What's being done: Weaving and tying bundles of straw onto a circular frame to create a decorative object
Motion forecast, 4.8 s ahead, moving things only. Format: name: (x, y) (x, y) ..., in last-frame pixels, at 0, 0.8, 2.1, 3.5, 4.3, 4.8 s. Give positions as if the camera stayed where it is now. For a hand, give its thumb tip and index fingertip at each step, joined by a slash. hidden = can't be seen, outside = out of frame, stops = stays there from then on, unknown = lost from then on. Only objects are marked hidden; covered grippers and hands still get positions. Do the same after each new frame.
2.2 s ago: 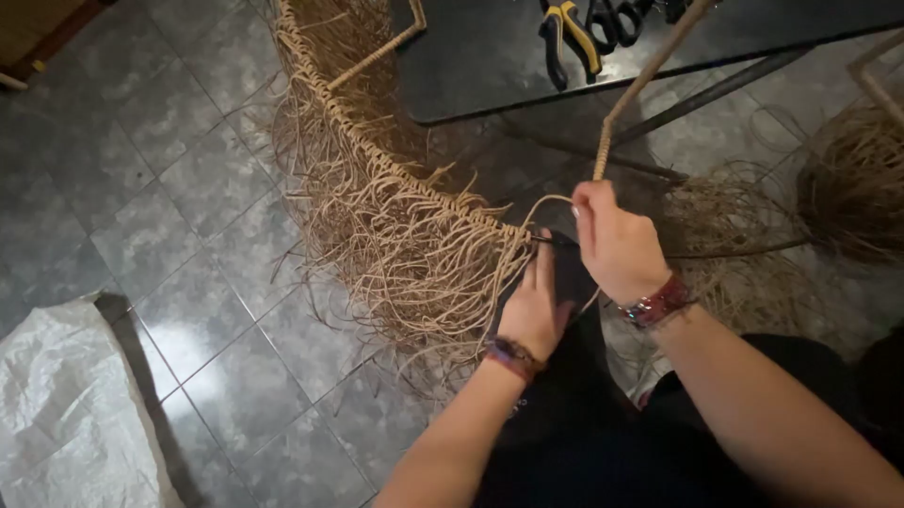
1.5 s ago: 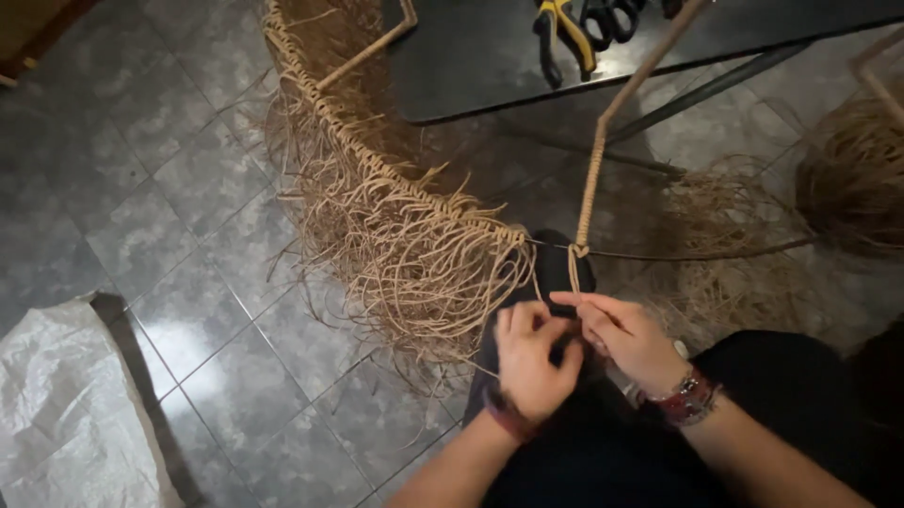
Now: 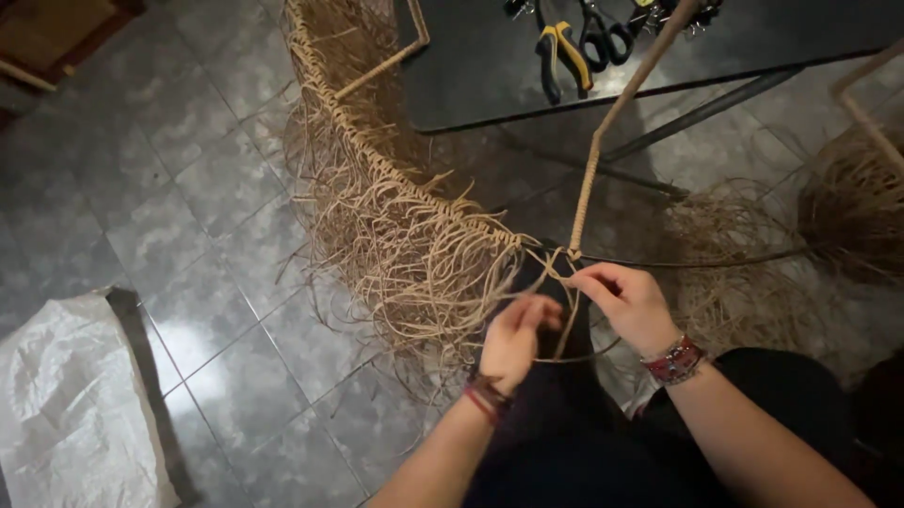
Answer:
straw strand: (562, 289) (567, 288) (558, 300) (554, 297) (562, 297) (533, 267)
left hand: (538, 305)/(559, 307) (589, 407)/(572, 429) (562, 329)/(553, 338) (500, 354)/(491, 360) (552, 297)/(535, 270) (533, 288)/(541, 273)
right hand: (575, 277)/(570, 277) (574, 271)/(565, 269) (563, 278)/(554, 274) (566, 293)/(557, 281) (573, 288)/(562, 284) (549, 278)/(535, 272)

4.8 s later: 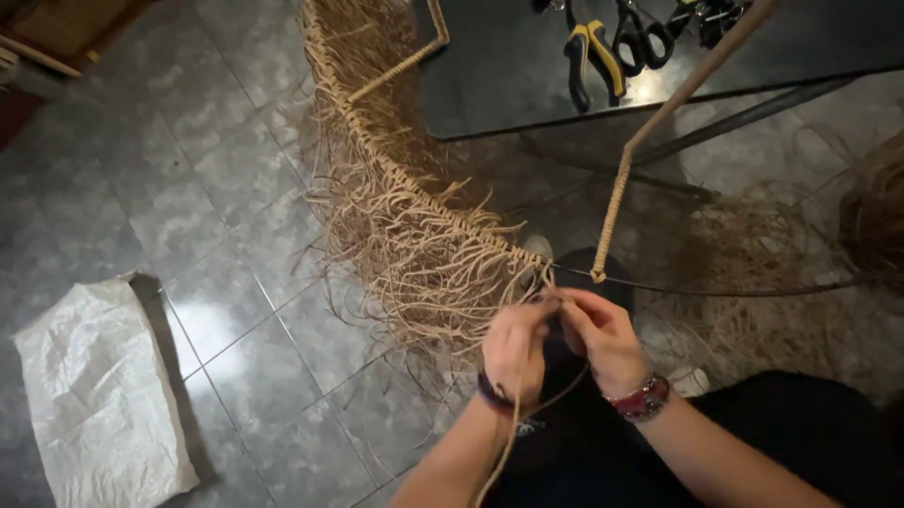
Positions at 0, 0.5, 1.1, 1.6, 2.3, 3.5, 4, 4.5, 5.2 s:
circular wire frame with straw fringe: (421, 200) (421, 200) (421, 200) (421, 200) (438, 203) hidden hidden hidden (429, 223)
straw strand: hidden hidden hidden hidden hidden hidden hidden (780, 404) outside
left hand: (546, 320)/(555, 304) (515, 192)/(522, 208) (523, 161)/(524, 188) (523, 340)/(546, 340) (551, 334)/(550, 332) outside outside outside outside
right hand: (564, 303)/(549, 296) (565, 321)/(547, 325) (564, 328)/(553, 337) (518, 371)/(517, 366) (594, 294)/(588, 279) (836, 423)/(827, 418) (795, 405)/(779, 392) (804, 398)/(781, 393) outside

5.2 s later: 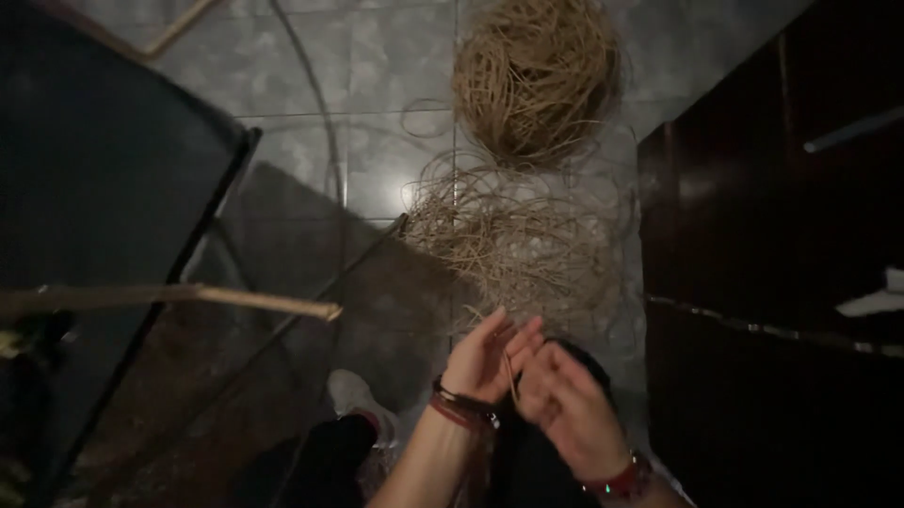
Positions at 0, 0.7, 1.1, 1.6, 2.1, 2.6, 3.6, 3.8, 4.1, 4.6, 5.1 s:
straw strand: (511, 378) outside outside outside outside (439, 498) (408, 456) outside outside outside outside
left hand: (503, 314)/(511, 324) outside outside (445, 487)/(460, 434) outside (428, 459)/(450, 459) (394, 492)/(420, 474) outside outside outside outside
right hand: (535, 364)/(549, 383) (481, 445)/(486, 476) (482, 485)/(445, 479) outside (479, 352)/(466, 366) outside outside/(418, 492) (419, 465)/(404, 446) outside outside outside

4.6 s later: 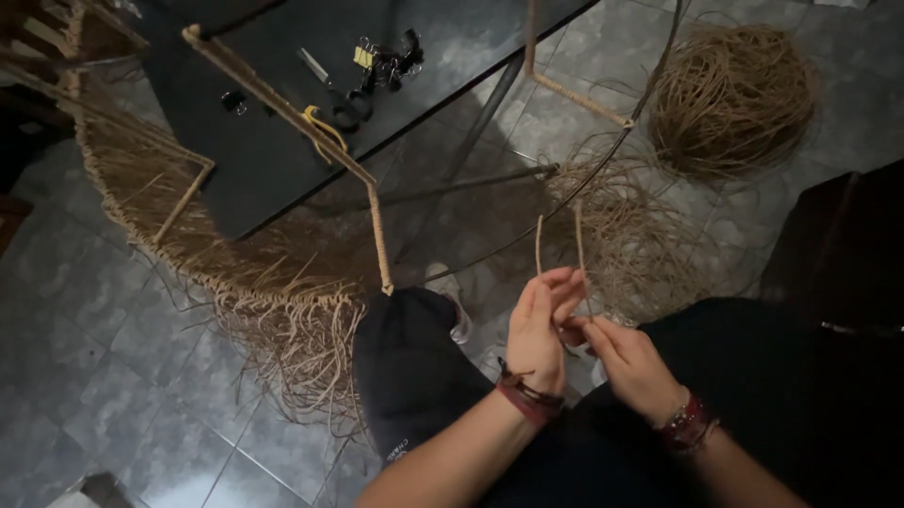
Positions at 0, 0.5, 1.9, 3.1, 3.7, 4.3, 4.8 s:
straw strand: (582, 310) (562, 331) (451, 345) (462, 356) (460, 374) (368, 326) (437, 337)
left hand: (543, 285)/(565, 279) (545, 304)/(564, 312) (380, 398)/(365, 395) (416, 387)/(406, 372) (435, 389)/(430, 405) (406, 360)/(408, 337) (424, 295)/(418, 293)
right hand: (587, 328)/(564, 328) (576, 356)/(582, 380) (561, 328)/(581, 338) (538, 344)/(558, 355) (496, 360)/(500, 364) (414, 306)/(404, 302) (383, 283)/(384, 272)

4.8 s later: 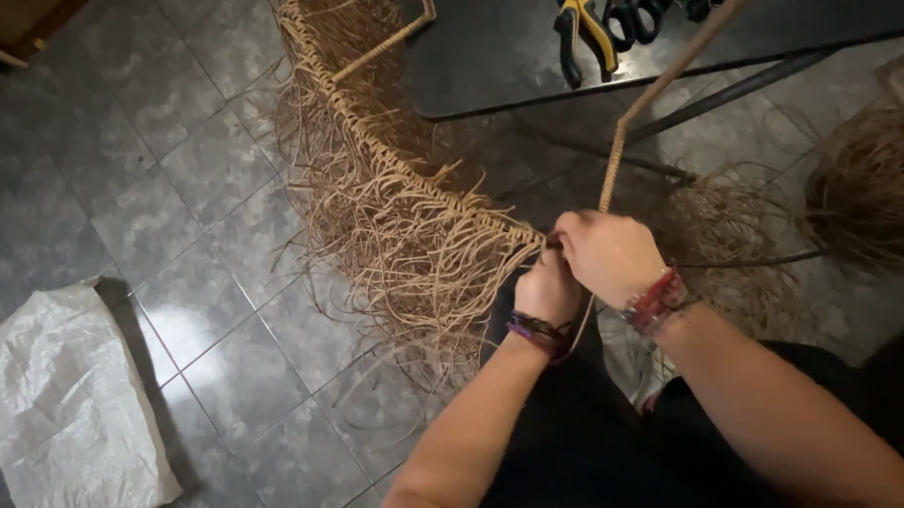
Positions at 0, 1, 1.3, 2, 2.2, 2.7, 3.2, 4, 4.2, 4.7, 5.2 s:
straw strand: (582, 319) (586, 295) (580, 290) (582, 290) (581, 300) (581, 309) (563, 307) (555, 280) (550, 300) (551, 288) (554, 293)
left hand: (570, 266)/(564, 261) (592, 247)/(578, 234) (590, 331)/(586, 317) (589, 323)/(591, 324) (609, 378)/(606, 391) (609, 404)/(597, 426) (557, 339)/(564, 331) (559, 317)/(562, 320) (547, 380)/(533, 388) (533, 328)/(533, 337) (507, 286)/(527, 298)
right hand: (562, 241)/(567, 229) (605, 295)/(601, 280) (590, 298)/(587, 316) (602, 286)/(592, 288) (598, 284)/(584, 287) (591, 284)/(572, 294) (576, 292)/(568, 293) (567, 288)/(558, 286) (566, 293)/(553, 290) (565, 292)/(553, 290) (576, 299)/(565, 286)

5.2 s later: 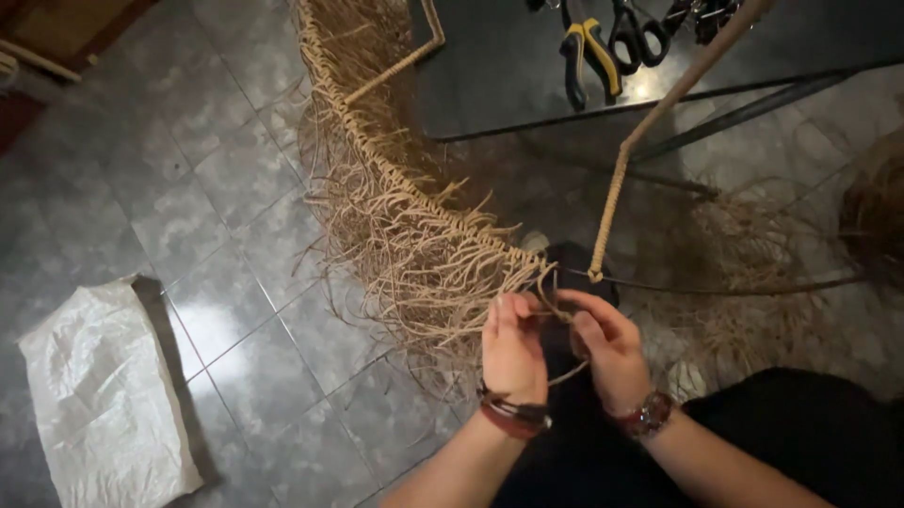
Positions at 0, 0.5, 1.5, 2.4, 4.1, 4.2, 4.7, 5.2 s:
circular wire frame with straw fringe: (421, 206) (421, 206) (421, 206) (422, 200) outside stops
straw strand: (551, 308) (561, 306) (549, 310) (533, 279) hidden hidden hidden hidden
straw strand: hidden hidden hidden hidden hidden (741, 360) (765, 338) (868, 377)
left hand: (504, 299)/(524, 312) (512, 229)/(515, 262) (504, 302)/(531, 335) (540, 280)/(543, 321) (848, 340)/(833, 330) (849, 337)/(822, 331) (796, 335)/(786, 340) (850, 339)/(852, 356)
right hand: (573, 315)/(562, 301) (571, 315)/(569, 322) (547, 361)/(537, 375) (550, 270)/(561, 262) (743, 370)/(740, 361) (738, 363)/(742, 361) (766, 343)/(764, 340) (893, 400)/(858, 402)

